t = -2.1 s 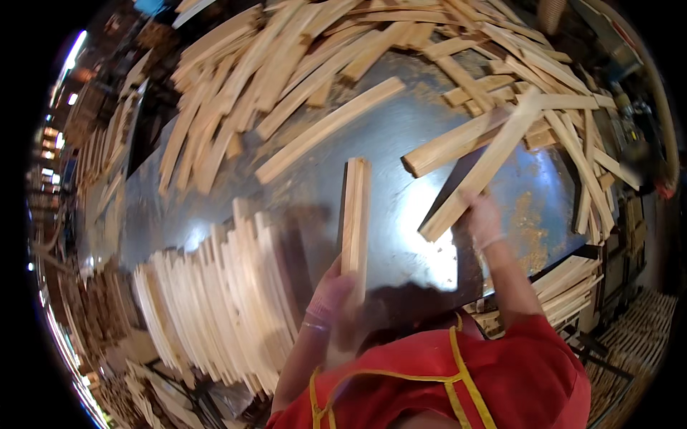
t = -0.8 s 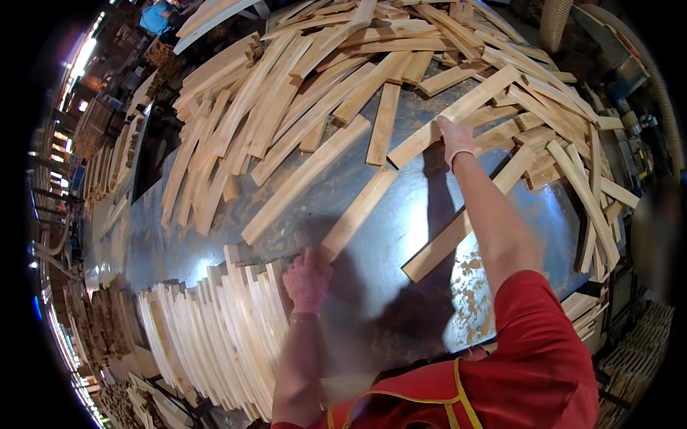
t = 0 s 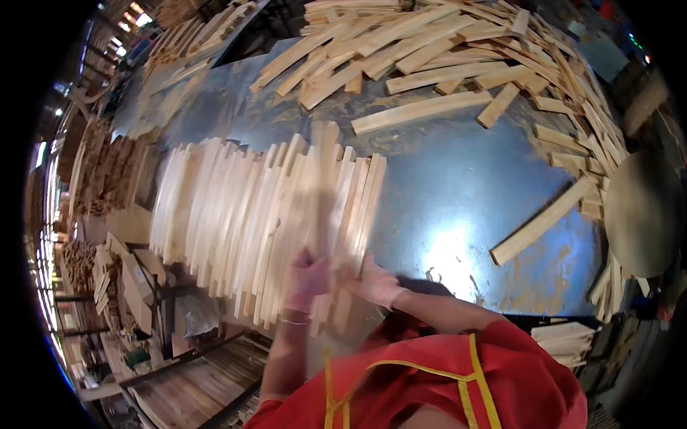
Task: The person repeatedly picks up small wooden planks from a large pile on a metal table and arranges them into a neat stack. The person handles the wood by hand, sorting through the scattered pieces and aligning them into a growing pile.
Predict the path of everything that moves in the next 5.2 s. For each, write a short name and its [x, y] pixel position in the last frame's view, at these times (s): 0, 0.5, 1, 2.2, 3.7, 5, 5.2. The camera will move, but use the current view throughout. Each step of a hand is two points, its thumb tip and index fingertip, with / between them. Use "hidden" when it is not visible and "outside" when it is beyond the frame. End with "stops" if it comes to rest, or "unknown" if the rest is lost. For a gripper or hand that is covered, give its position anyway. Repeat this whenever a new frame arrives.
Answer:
pale wooden plank: [542, 222] [537, 227] [498, 233] hidden hidden hidden hidden
pale wooden plank: hidden [608, 191] [586, 174] hidden hidden hidden hidden
bundle of wooden planks: hidden hidden hidden [353, 239] [354, 204] [347, 244] [362, 238]
left hand: [320, 257]/[321, 259] [269, 253]/[256, 229] [440, 283]/[439, 246] [335, 332]/[343, 336] [289, 237]/[270, 208] [289, 287]/[282, 275] [278, 299]/[269, 292]
right hand: [351, 281]/[367, 261] [523, 237]/[519, 224] [560, 179]/[559, 166] [405, 204]/[425, 185] [427, 219]/[448, 178] [398, 250]/[401, 230] [402, 242]/[410, 220]

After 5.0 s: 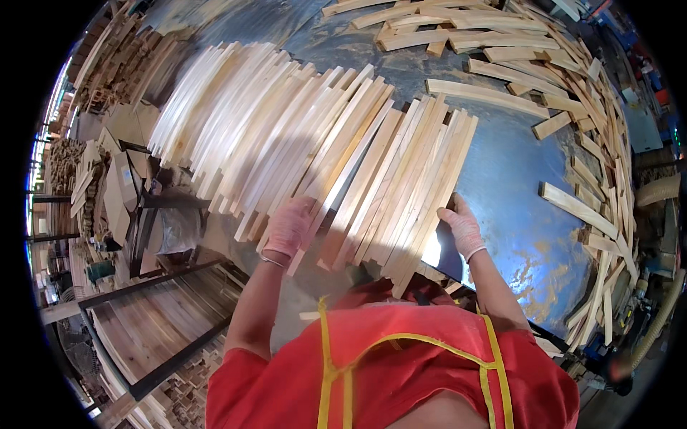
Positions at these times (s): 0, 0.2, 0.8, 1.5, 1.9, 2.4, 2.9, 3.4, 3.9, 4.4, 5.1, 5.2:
bundle of wooden planks: [397, 188] [404, 188] [400, 192] [401, 191] [396, 189] [390, 164] [390, 164] [390, 164] [382, 141] [328, 110] hidden hidden
yellowish wooden plank: hidden hidden [442, 189] [488, 176] [437, 184] [449, 177] [379, 144] hidden hidden hidden hidden hidden
left hand: [314, 214]/[308, 200] [299, 224]/[290, 214] [312, 241]/[314, 231] [333, 255]/[333, 250] [344, 258]/[349, 257] [324, 231]/[336, 215] [357, 222]/[341, 201] [301, 202]/[293, 185] [371, 205]/[374, 187] [333, 186]/[338, 175] [272, 159]/[274, 130] [290, 167]/[297, 139]
right hand: [439, 212]/[443, 194] [445, 206]/[455, 188] [398, 212]/[418, 188] [463, 219]/[484, 192] [411, 217]/[438, 194] [432, 212]/[447, 188] [369, 217]/[373, 197] [426, 199]/[444, 176] [414, 194]/[413, 192] [353, 146]/[361, 160] [425, 124]/[433, 119] [490, 166]/[504, 168]

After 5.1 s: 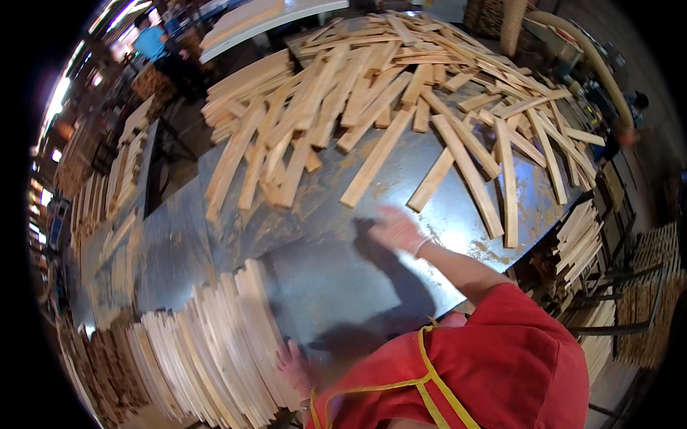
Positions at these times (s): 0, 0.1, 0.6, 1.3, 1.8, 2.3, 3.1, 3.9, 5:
pale wooden plank: [468, 175] [468, 175] [410, 207] hidden hidden hidden hidden hidden hidden
pale wooden plank: [507, 182] [507, 182] [501, 178] [401, 247] [342, 275] hidden hidden hidden hidden
pale wooden plank: hidden hidden [446, 133] [446, 133] [446, 133] [430, 138] [326, 249] [385, 210] hidden
pale wooden plank: hidden hidden [505, 162] [505, 162] [505, 162] [505, 162] [363, 254] hidden hidden
pale wooden plank: hidden hidden hidden hidden hidden hidden [493, 198] [493, 198] [457, 212]
left hand: [313, 357]/[291, 342] [330, 348]/[311, 329] [412, 268]/[389, 241] [298, 364]/[278, 353] [347, 320]/[331, 304] [333, 332]/[310, 313] [354, 323]/[334, 308] [408, 322]/[388, 302] [422, 300]/[414, 292]
right hand: [377, 233]/[375, 221] [435, 198]/[442, 186] [478, 187]/[485, 175] [396, 226]/[393, 222] [372, 267]/[373, 264] [457, 154]/[462, 134] [366, 289]/[367, 285] [396, 276]/[390, 271] [481, 190]/[472, 167]

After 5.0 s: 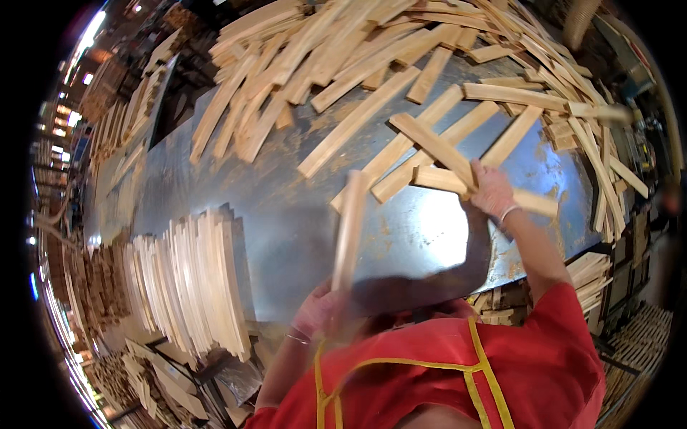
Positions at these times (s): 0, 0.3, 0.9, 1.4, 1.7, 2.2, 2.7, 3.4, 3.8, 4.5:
pale wooden plank: [349, 236] [255, 263] hidden hidden hidden hidden hidden hidden hidden hidden
pale wooden plank: [438, 150] [358, 189] [541, 286] [576, 285] hidden hidden hidden hidden hidden hidden
pale wooden plank: [483, 191] [483, 191] [483, 191] [483, 257] [515, 259] [311, 265] hidden hidden hidden hidden
pale wooden plank: [397, 148] [397, 148] [397, 148] [397, 148] [397, 148] [397, 148] [397, 148] [434, 119] [389, 183] [240, 254]
pale wooden plank: [440, 145] [440, 145] [440, 145] [440, 145] [440, 145] [440, 145] [440, 145] [496, 106] [417, 166] hidden
pale wooden plank: hidden [556, 157] [556, 157] [556, 157] [556, 157] [556, 157] [556, 157] [509, 171] [408, 199] hidden
left hand: [344, 294]/[347, 280] [294, 290]/[290, 284] [347, 265]/[355, 239] [388, 233]/[398, 211] [399, 252]/[407, 229] [294, 283]/[284, 265] [296, 267]/[279, 248] [395, 204]/[386, 169] [364, 268]/[358, 245] [269, 295]/[252, 282]
right hand: [473, 191]/[473, 160] [395, 232]/[401, 196] [518, 296]/[534, 282] [568, 287]/[573, 291] [567, 290]/[567, 291] [552, 266]/[557, 259] [528, 218]/[532, 211] [509, 175]/[505, 172] [389, 265]/[388, 255] [397, 243]/[395, 238]

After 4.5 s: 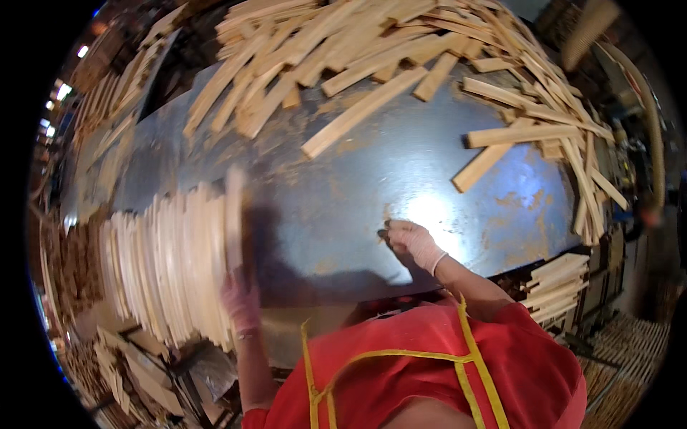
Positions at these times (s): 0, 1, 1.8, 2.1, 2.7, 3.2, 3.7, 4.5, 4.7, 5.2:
pale wooden plank: [488, 159] [488, 159] [488, 159] [488, 159] [488, 159] [488, 159] [488, 159] [488, 159] [480, 153] [414, 185]
wooden plank with dark edge: [521, 135] [280, 225] hidden hidden hidden hidden hidden hidden hidden hidden
pale wooden plank: [515, 102] [515, 102] [373, 191] [306, 168] [231, 246] hidden hidden hidden hidden hidden
knotty wooden plank: hidden [531, 117] [531, 117] [531, 117] [531, 117] [418, 189] [294, 232] hidden hidden hidden
knotty wooden plank: hidden hidden [436, 115] [436, 115] [436, 115] [436, 115] [436, 115] [367, 204] [345, 216] hidden
long wooden plank: hidden hidden [508, 96] [508, 96] [508, 96] [508, 96] [471, 148] [426, 195] [409, 187] [335, 218]
left hand: [257, 279]/[239, 265] [281, 240]/[276, 221] [372, 260]/[370, 248] [347, 232]/[332, 223] [252, 281]/[234, 262] [364, 252]/[357, 217] [301, 281]/[293, 264] [330, 257]/[319, 236] [333, 258]/[338, 249] [260, 286]/[242, 270]
right hand: [394, 230]/[391, 226] [354, 289]/[344, 269] [400, 188]/[395, 154] [353, 231]/[358, 209] [435, 158]/[434, 133] [412, 199]/[399, 184] [454, 167]/[445, 152] [485, 148]/[500, 153] [461, 153]/[470, 152] [405, 212]/[405, 202]

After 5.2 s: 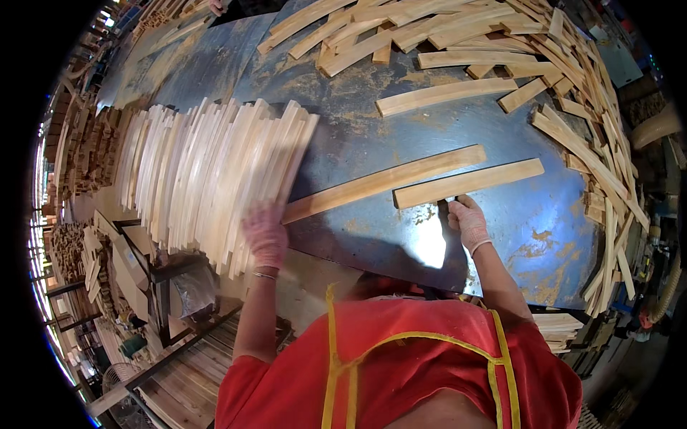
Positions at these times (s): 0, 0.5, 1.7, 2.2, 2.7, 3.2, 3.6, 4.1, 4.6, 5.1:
long wooden plank: [445, 95] [445, 95] [445, 95] [445, 95] [445, 95] [457, 94] [425, 153] [327, 183] hidden hidden
pale wooden plank: [468, 182] [491, 191] [530, 127] [479, 176] [593, 87] hidden hidden hidden hidden hidden
long wooden plank: [381, 183] [409, 161] [383, 190] [324, 178] hidden hidden hidden hidden hidden hidden
pale wooden plank: hidden hidden hidden [619, 171] [619, 171] [566, 149] [524, 201] [343, 196] hidden hidden
pale wooden plank: hidden hidden hidden hidden hidden [599, 180] [599, 180] [599, 180] [560, 156] [472, 181]
left hand: [281, 222]/[270, 200] [357, 196]/[356, 177] [356, 250]/[365, 228] [310, 248]/[300, 221] [344, 211]/[337, 177] [400, 139]/[393, 116] [368, 208]/[382, 212] [334, 282]/[314, 249] [351, 244]/[345, 212] [441, 231]/[445, 198]
right hand: [450, 204]/[452, 195] [460, 203]/[464, 188] [512, 166]/[506, 152] [449, 221]/[467, 208] [581, 129]/[575, 127] [504, 152]/[516, 134] [497, 200]/[494, 190] [338, 181]/[348, 184] [482, 150]/[484, 136] [520, 126]/[521, 105]

